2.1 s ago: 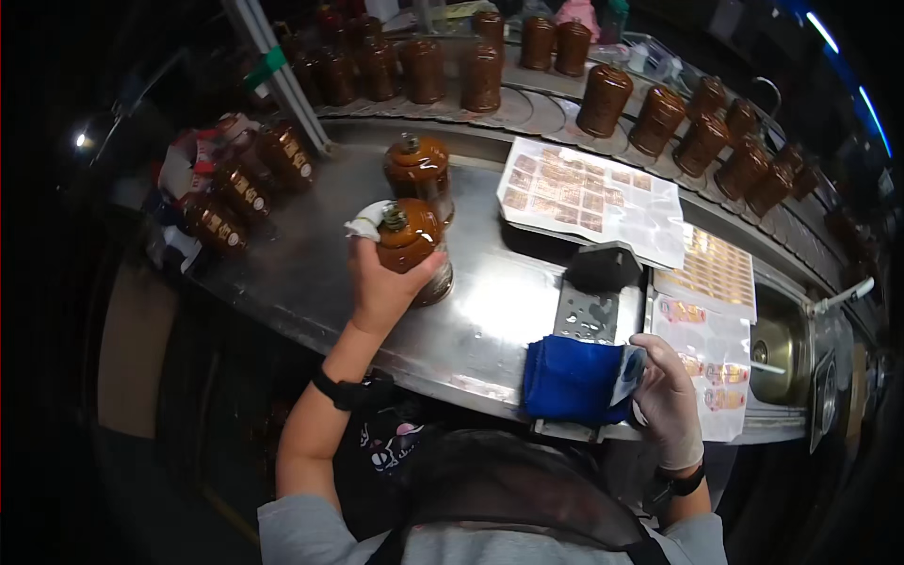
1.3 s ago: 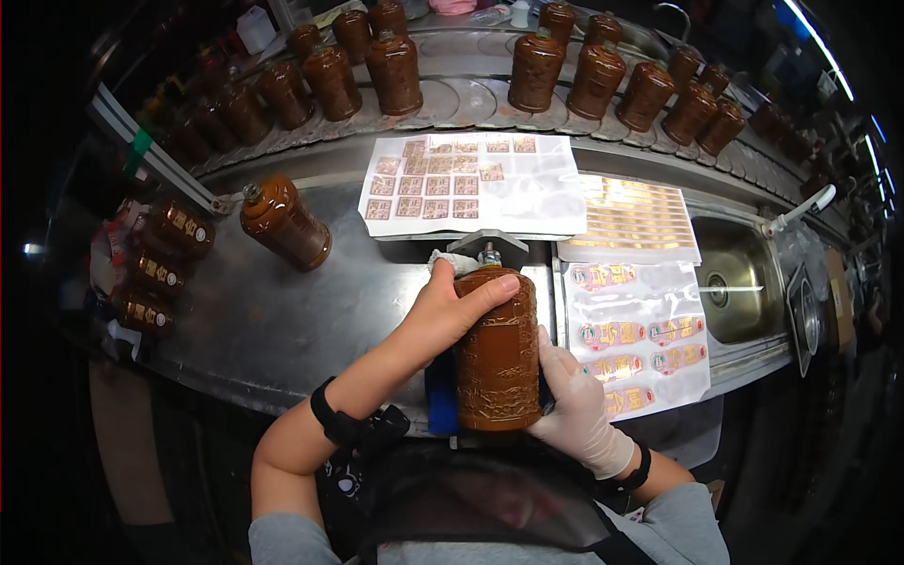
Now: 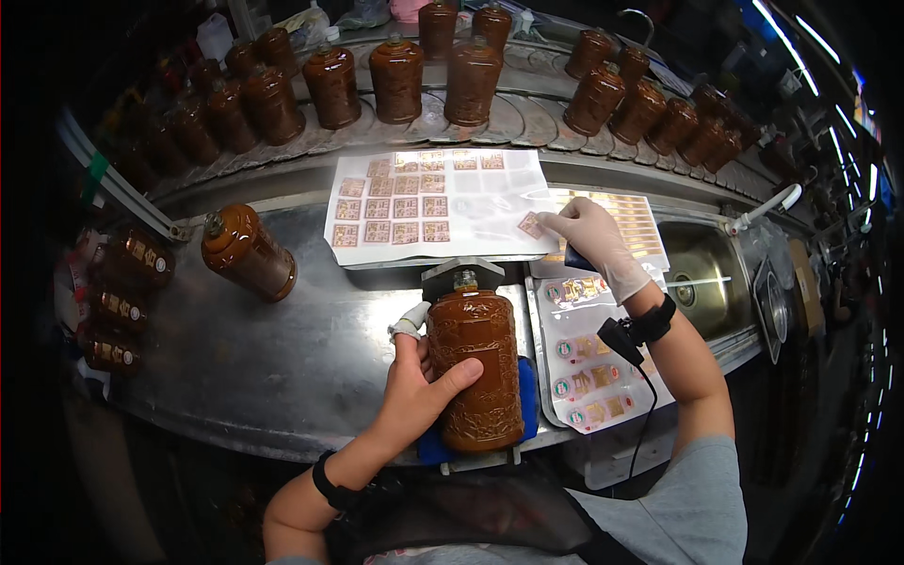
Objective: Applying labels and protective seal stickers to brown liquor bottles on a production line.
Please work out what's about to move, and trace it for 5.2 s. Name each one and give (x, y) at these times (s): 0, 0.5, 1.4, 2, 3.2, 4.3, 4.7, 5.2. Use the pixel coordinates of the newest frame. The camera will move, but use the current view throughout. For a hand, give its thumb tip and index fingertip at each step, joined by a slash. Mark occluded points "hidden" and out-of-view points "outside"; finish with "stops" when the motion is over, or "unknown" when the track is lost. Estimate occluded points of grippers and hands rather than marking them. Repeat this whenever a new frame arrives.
brown embossed liquor bottle: (475, 367) (468, 347) (461, 319) (451, 306) (414, 297) (405, 295) stops
dark blue rubber squeegee: (578, 258) (677, 270) (596, 288) (516, 282) (479, 290) (469, 292) stops
small square gold-character decal: (533, 225) (652, 234) (527, 307) (441, 297) (405, 278) (398, 278) stops
left hand: (476, 364)/(430, 309) (464, 339)/(427, 290) (432, 304)/(420, 268) (444, 306)/(412, 262) (406, 304)/(377, 255) (388, 290)/(368, 252) (402, 302)/(370, 250) (402, 295)/(367, 250)
right hand: (551, 216)/(566, 219) (657, 237)/(661, 245) (558, 312)/(565, 307) (476, 296)/(491, 289) (440, 272)/(453, 274) (428, 274)/(443, 274) stops

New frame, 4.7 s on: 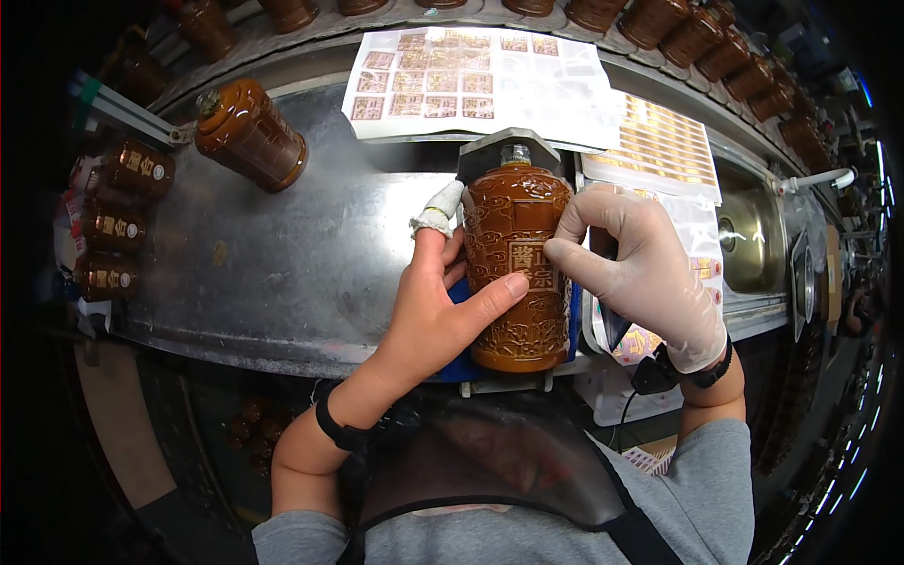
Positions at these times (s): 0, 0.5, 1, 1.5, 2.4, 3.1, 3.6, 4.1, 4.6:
left hand: (522, 283)/(470, 192) (526, 277)/(465, 191) (499, 253)/(465, 189) (489, 253)/(464, 190) (509, 272)/(462, 196) (478, 251)/(459, 193) (508, 250)/(475, 194) (512, 247)/(480, 191) (522, 248)/(489, 193)
right hand: (557, 247)/(575, 251) (560, 247)/(570, 246) (556, 249)/(574, 252) (557, 262)/(573, 259) (547, 267)/(567, 261) (553, 261)/(569, 261) (539, 275)/(582, 245) (545, 279)/(587, 239) (555, 282)/(594, 241)

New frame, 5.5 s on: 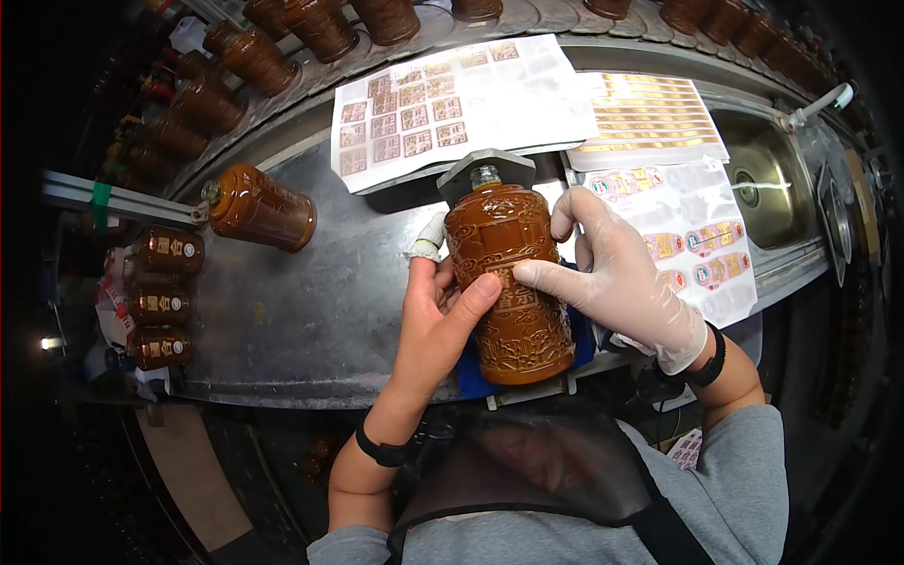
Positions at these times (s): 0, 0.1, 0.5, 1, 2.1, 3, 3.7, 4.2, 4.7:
left hand: (493, 275)/(459, 222) (494, 274)/(458, 223) (496, 272)/(461, 220) (500, 275)/(461, 218) (492, 270)/(452, 211) (510, 282)/(470, 218) (512, 284)/(467, 221) (486, 267)/(465, 216) (504, 267)/(469, 214)
right hand: (526, 274)/(566, 234) (528, 271)/(566, 235) (530, 264)/(571, 233) (537, 274)/(572, 237) (549, 267)/(576, 239) (540, 286)/(577, 245) (540, 289)/(578, 244) (555, 254)/(574, 239) (541, 269)/(574, 242)

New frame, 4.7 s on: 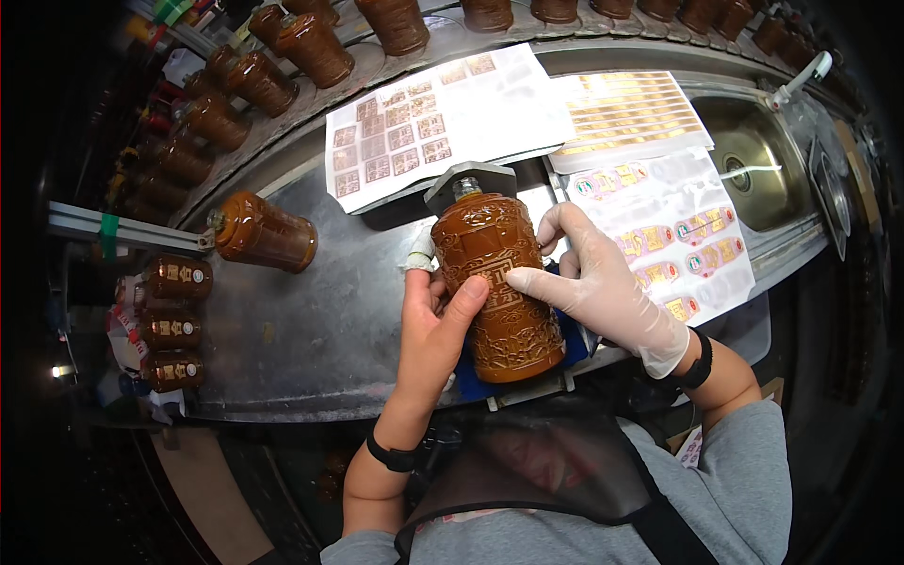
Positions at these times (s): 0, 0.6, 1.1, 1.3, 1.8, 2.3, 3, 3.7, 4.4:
brown embossed liquor bottle: (499, 284) (501, 282) (502, 280) (504, 280) (505, 279) (499, 270) (501, 263) (472, 266) (487, 270)
dark blue rubber squeegee: hidden (630, 238) (536, 279) (575, 268) (501, 251) (573, 232) (584, 220) (481, 295) (676, 219)
small square gold-character decal: (496, 284) (501, 279) (502, 278) (510, 276) (514, 274) (506, 267) (508, 252) (481, 257) hidden
left hand: (481, 276)/(449, 231) (483, 286)/(451, 234) (489, 290)/(449, 229) (490, 287)/(448, 227) (458, 278)/(452, 232) (492, 302)/(480, 247) (504, 312)/(500, 281) (522, 374)/(426, 267) (524, 360)/(428, 265)
right hand: (516, 276)/(548, 248) (623, 176)/(603, 194) (540, 268)/(543, 233) (570, 255)/(572, 225) (506, 255)/(494, 228) (573, 223)/(571, 194) (585, 230)/(582, 175) (529, 320)/(490, 318) (641, 164)/(648, 180)

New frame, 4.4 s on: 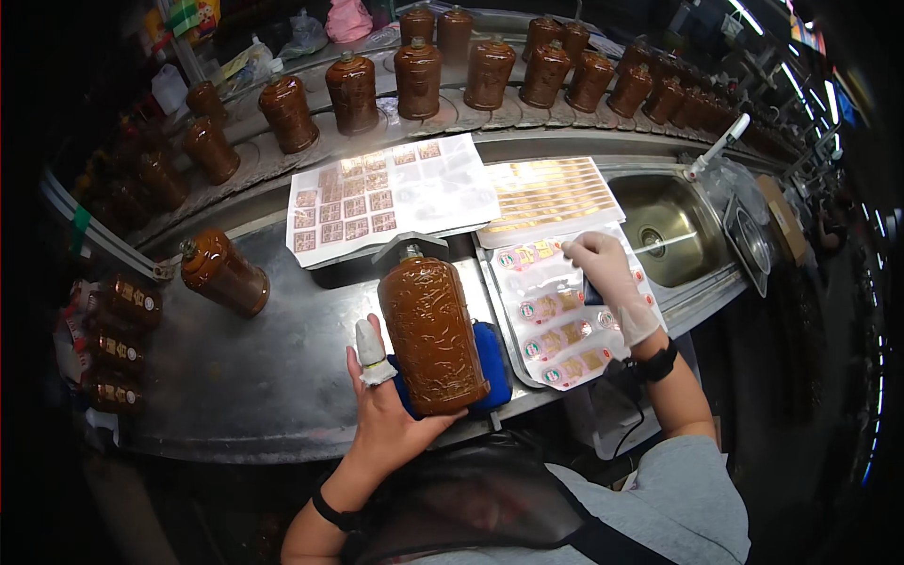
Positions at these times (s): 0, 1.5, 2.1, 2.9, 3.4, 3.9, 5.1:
dark blue rubber squeegee: (592, 291) hidden (530, 297) (501, 290) (498, 290) hidden (496, 294)
long gold brand decal with round green seal: (533, 254) (587, 243) (430, 335) (431, 318) stops
left hand: (463, 409)/(384, 326) (471, 397)/(410, 311) (450, 407)/(391, 312) (447, 362)/(403, 306) (451, 360)/(416, 322) (452, 369)/(402, 308) unknown
right hand: (562, 248)/(568, 261) (623, 235)/(628, 233) (446, 281)/(447, 262) (430, 266)/(433, 262) (426, 265)/(433, 260) unknown

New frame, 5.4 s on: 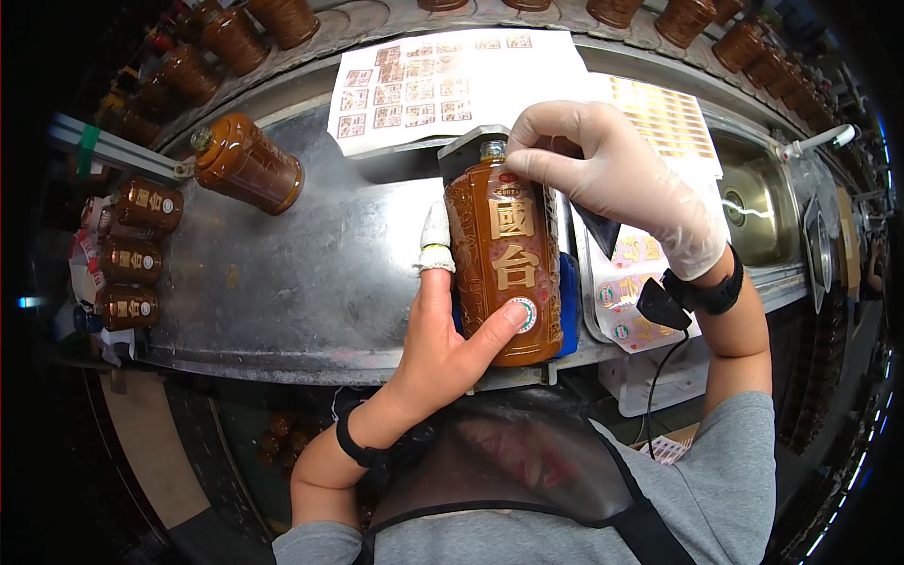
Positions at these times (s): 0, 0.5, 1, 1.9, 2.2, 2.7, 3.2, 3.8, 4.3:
dark blue rubber squeegee: (600, 230) hidden hidden hidden hidden (603, 348) (616, 259) (582, 242) (607, 346)
left hand: (519, 310)/(465, 217) (495, 205)/(466, 173) (494, 206)/(454, 161) (522, 308)/(458, 208) (525, 299)/(459, 204) (535, 276)/(458, 196) (544, 279)/(483, 211) (497, 324)/(489, 232) (521, 377)/(536, 327)
right hand: (517, 169)/(519, 165) (530, 215)/(540, 179) (521, 225)/(541, 178) (551, 300)/(556, 226) (546, 287)/(553, 220) (559, 275)/(554, 223) (640, 209)/(598, 206) (569, 257)/(571, 224) (593, 357)/(596, 331)

